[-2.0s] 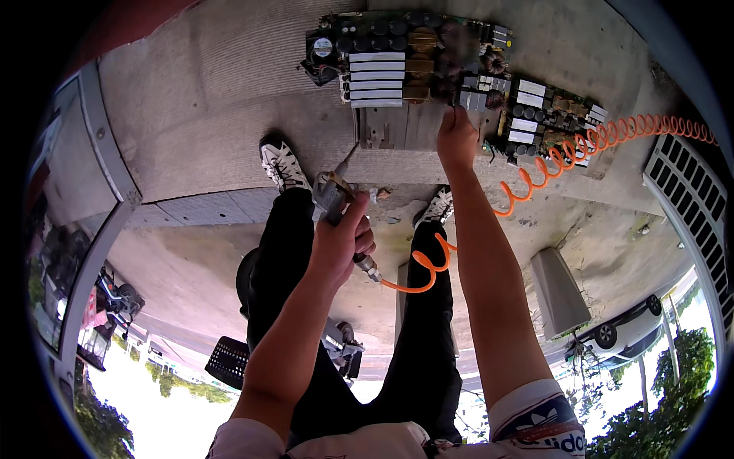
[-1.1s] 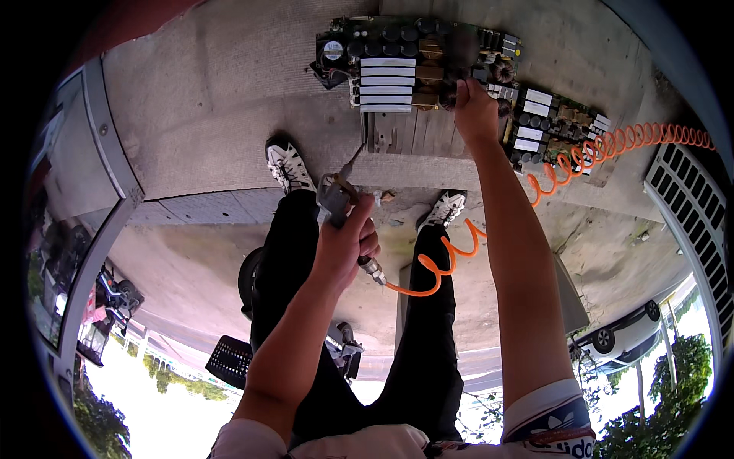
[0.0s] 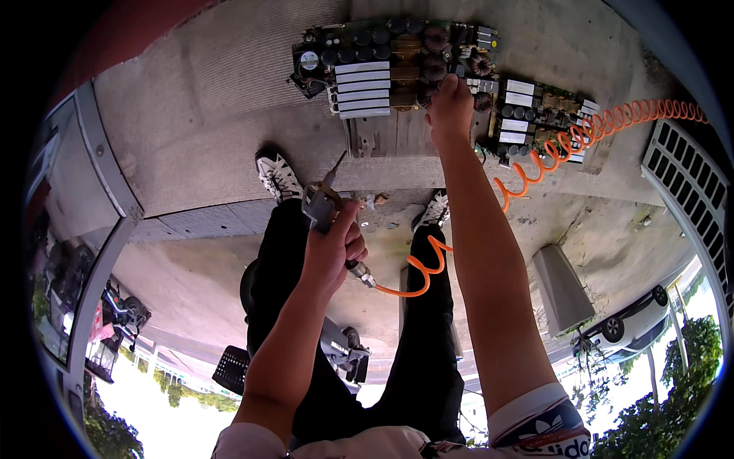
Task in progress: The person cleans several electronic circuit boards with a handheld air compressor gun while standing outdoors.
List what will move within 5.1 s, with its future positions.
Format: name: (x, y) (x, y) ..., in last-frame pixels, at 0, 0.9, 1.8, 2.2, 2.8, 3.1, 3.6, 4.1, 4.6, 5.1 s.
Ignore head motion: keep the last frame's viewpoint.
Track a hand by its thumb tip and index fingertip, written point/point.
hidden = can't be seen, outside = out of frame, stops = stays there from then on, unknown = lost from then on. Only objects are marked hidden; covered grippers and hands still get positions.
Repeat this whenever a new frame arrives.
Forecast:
gray air blow gun with orange coiled hose: (322, 204) (325, 209) (360, 254) (420, 248) (469, 243) (513, 207) (316, 204) (298, 227) (483, 232) (350, 244)
small black cleaning brush: (453, 65) (472, 78) (546, 313) (534, 322) (515, 329) (514, 331) (510, 327) (513, 318) (517, 322) (560, 231)
left hand: (355, 204)/(352, 216) (356, 207)/(360, 211) (384, 245)/(382, 267) (444, 241)/(433, 269) (491, 243)/(478, 265) (529, 220)/(509, 244) (362, 193)/(367, 218) (327, 212)/(336, 236) (515, 228)/(504, 256) (382, 240)/(375, 255)
right hand: (444, 83)/(434, 94) (482, 101)/(481, 111) (540, 327)/(534, 328) (528, 336)/(520, 338) (512, 343)/(504, 346) (508, 344)/(500, 347) (506, 341)/(498, 345) (512, 334)/(506, 339) (519, 337)/(513, 341) (580, 255)/(585, 264)

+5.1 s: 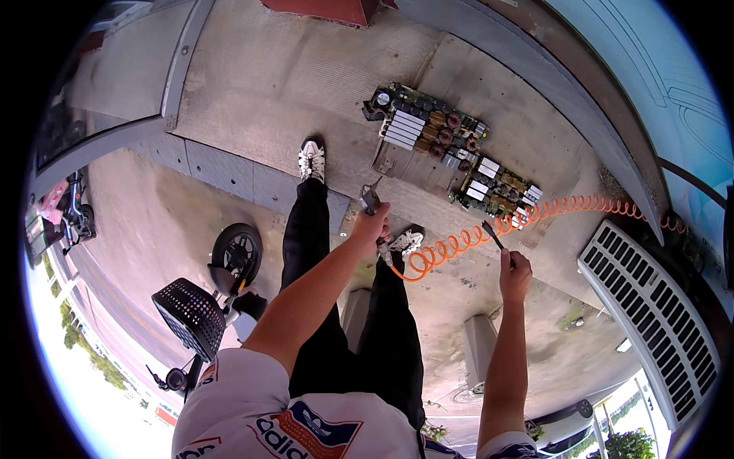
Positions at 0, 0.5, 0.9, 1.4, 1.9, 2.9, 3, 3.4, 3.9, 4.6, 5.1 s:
gray air blow gun with orange coiled hose: (370, 200) (366, 182) (368, 176) (366, 174) (365, 169) (367, 175) stops
small black cleaning brush: (493, 235) (435, 99) (434, 94) (428, 90) (461, 106) (420, 99) (422, 100) (429, 106) (437, 109) (438, 108) (426, 99)
left hand: (390, 204)/(381, 213) (385, 185)/(382, 192) (387, 175)/(380, 189) (385, 173)/(385, 182) (383, 168)/(379, 180) (386, 178)/(387, 183) stops
right hand: (505, 251)/(508, 262) (438, 100)/(448, 100) (435, 93)/(442, 90) (433, 83)/(436, 78) (462, 101)/(470, 101) (420, 98)/(427, 97) (423, 98)/(430, 98) (433, 102)/(440, 105) (434, 103)/(442, 106) (436, 102)/(444, 104) (427, 97)/(434, 98)

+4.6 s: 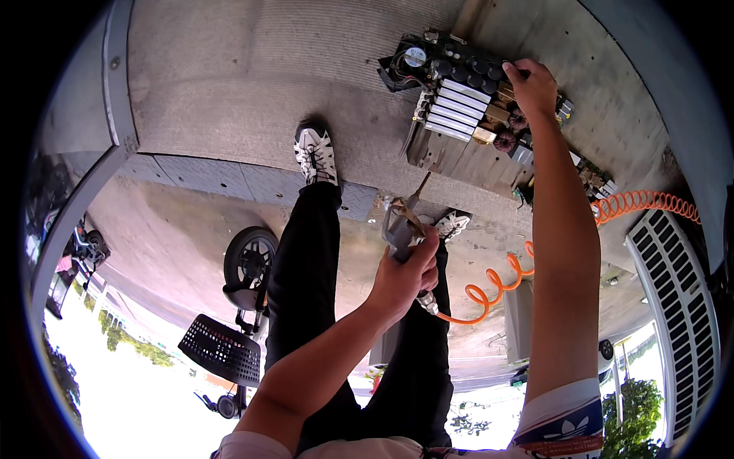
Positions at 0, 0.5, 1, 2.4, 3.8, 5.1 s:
small black cleaning brush: (502, 69) (482, 53) (487, 48) (502, 73) (498, 55) (512, 56)
left hand: (437, 236)/(437, 240) (436, 235)/(438, 240) (438, 231)/(440, 237) (425, 233)/(428, 243) (426, 231)/(428, 233) (428, 219)/(423, 240)
right hand: (500, 59)/(511, 62) (484, 50)/(494, 51) (489, 45)/(497, 43) (507, 76)/(517, 76) (504, 53)/(511, 52) (518, 54)/(524, 54)

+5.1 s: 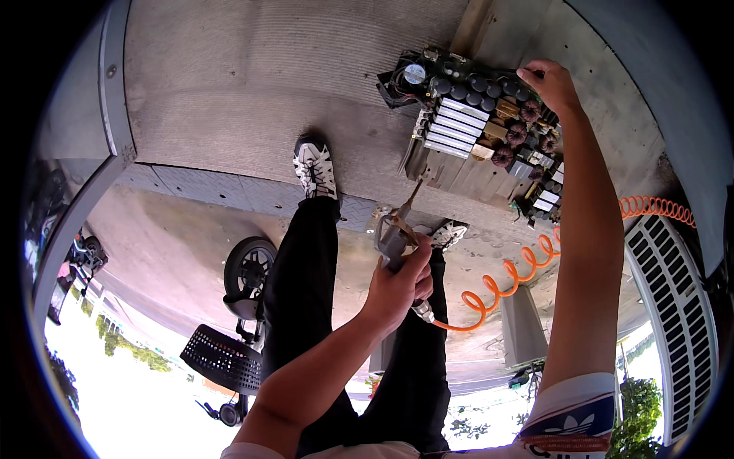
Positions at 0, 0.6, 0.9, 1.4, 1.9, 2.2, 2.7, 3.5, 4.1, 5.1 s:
gray air blow gun with orange coiled hose: (395, 239) (394, 235) (401, 239) (406, 238) (407, 241) (408, 243) (405, 245) (407, 247) (407, 247) (406, 253)
small black cleaning brush: (509, 71) (517, 74) (548, 102) (518, 133) (531, 151) (528, 145) (543, 152) (507, 161) (497, 157) (447, 151)
left hand: (427, 241)/(422, 261) (429, 248)/(432, 247) (435, 248)/(436, 247) (438, 247)/(436, 252) (439, 251)/(429, 262) (438, 253)/(435, 256) (436, 254)/(432, 253) (438, 254)/(435, 258) (434, 255)/(432, 258) (431, 260)/(427, 261)
right hand: (515, 70)/(521, 69) (532, 78)/(539, 78) (550, 106)/(556, 114) (512, 144)/(507, 152) (531, 160)/(528, 167) (528, 154)/(525, 159) (549, 158)/(549, 164) (504, 176)/(493, 185) (484, 177)/(472, 184) (451, 177)/(452, 185)

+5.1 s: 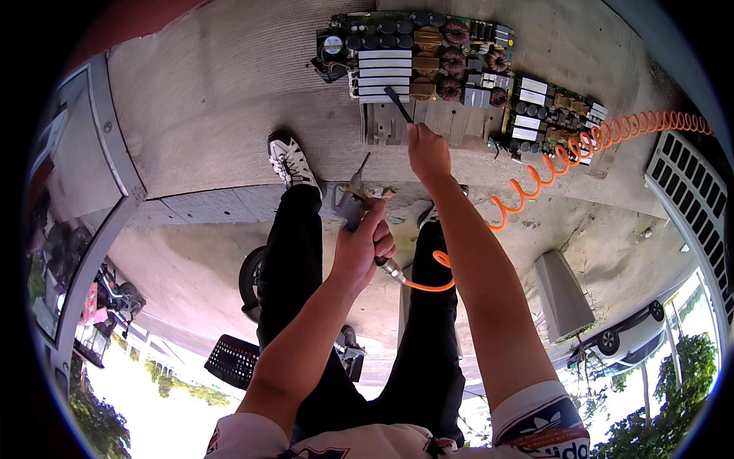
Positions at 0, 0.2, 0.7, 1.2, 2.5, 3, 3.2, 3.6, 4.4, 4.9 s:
gray air blow gun with orange coiled hose: (354, 203) (350, 205) (335, 207) (334, 206) (432, 164) (375, 136) (359, 130) (404, 123) (368, 112) (423, 99)
small black cleaning brush: (398, 104) (372, 128) (409, 76) (516, 111) (566, 294) (561, 302) (557, 306) (556, 309) (546, 312) (542, 315)
left hand: (382, 205)/(382, 209) (379, 205)/(379, 210) (364, 206)/(364, 217) (357, 196)/(360, 215) (453, 158)/(457, 175) (399, 127)/(405, 146) (384, 120)/(389, 134) (430, 119)/(432, 134) (392, 103)/(393, 117) (449, 98)/(449, 113)
right hand: (408, 128)/(416, 138) (392, 131)/(405, 137) (415, 100)/(421, 113) (513, 124)/(512, 145) (562, 314)/(558, 328) (555, 321)/(549, 335) (550, 325)/(544, 338) (549, 327)/(542, 341) (540, 331)/(532, 345) (536, 334)/(529, 346)

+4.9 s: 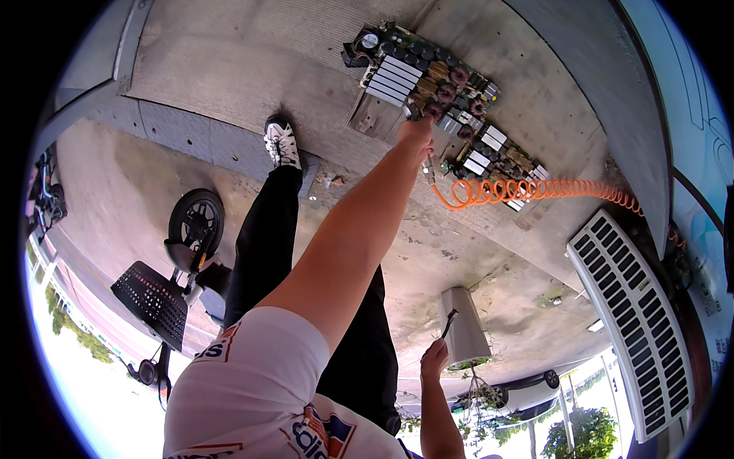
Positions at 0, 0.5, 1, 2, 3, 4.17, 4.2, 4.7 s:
gray air blow gun with orange coiled hose: (413, 110) (393, 101) (376, 85) (404, 90) (372, 59) (414, 70) (416, 69) (450, 80)
left hand: (432, 117)/(427, 127) (412, 106)/(407, 118) (398, 92)/(393, 102) (421, 97)/(415, 107) (392, 69)/(390, 78) (430, 82)/(423, 90) (430, 80)/(424, 88) (464, 89)/(458, 100)

